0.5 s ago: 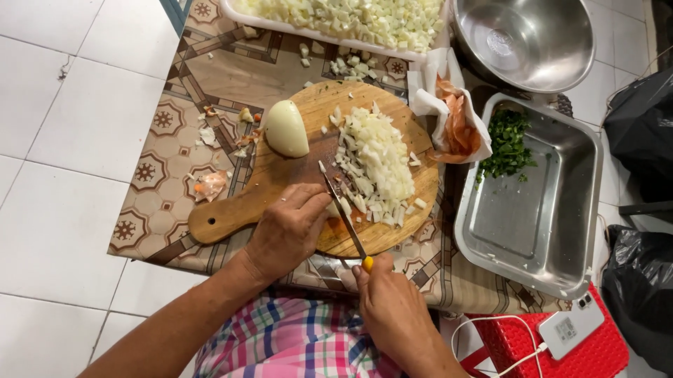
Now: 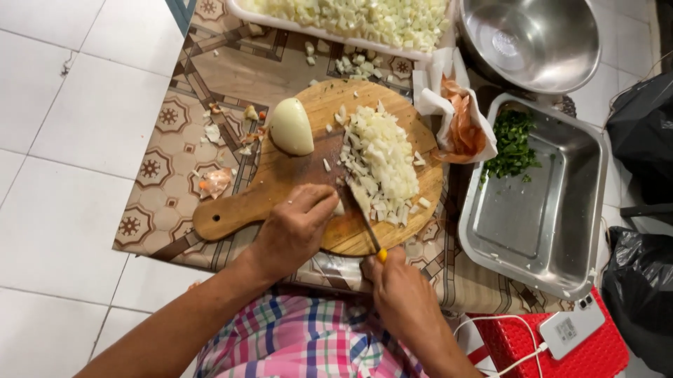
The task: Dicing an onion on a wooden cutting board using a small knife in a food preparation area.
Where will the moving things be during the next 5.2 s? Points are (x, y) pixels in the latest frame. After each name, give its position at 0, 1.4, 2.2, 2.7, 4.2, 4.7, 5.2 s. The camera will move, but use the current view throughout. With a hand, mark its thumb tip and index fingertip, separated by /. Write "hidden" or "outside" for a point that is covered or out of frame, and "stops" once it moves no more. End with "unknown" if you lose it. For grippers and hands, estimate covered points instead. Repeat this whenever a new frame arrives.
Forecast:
small knife with yellow handle: (368, 228) (347, 215) (344, 212) (345, 221) (365, 217) (365, 209) (370, 208)
peeled onion half: (291, 127) (291, 127) (291, 127) (291, 127) (291, 127) (300, 132) (324, 164)
small onion piece: (336, 206) (338, 193) (334, 191) (331, 202) hidden hidden hidden
left hand: (329, 205)/(337, 196) (330, 201)/(335, 201) (335, 201)/(335, 198) (317, 199)/(330, 200) (327, 198)/(336, 187) (301, 158)/(312, 103) (327, 186)/(359, 162)
right hand: (370, 259)/(379, 274) (348, 251)/(357, 262) (345, 249)/(357, 255) (350, 262)/(363, 276) (368, 259)/(380, 263) (375, 245)/(377, 255) (378, 248)/(391, 254)

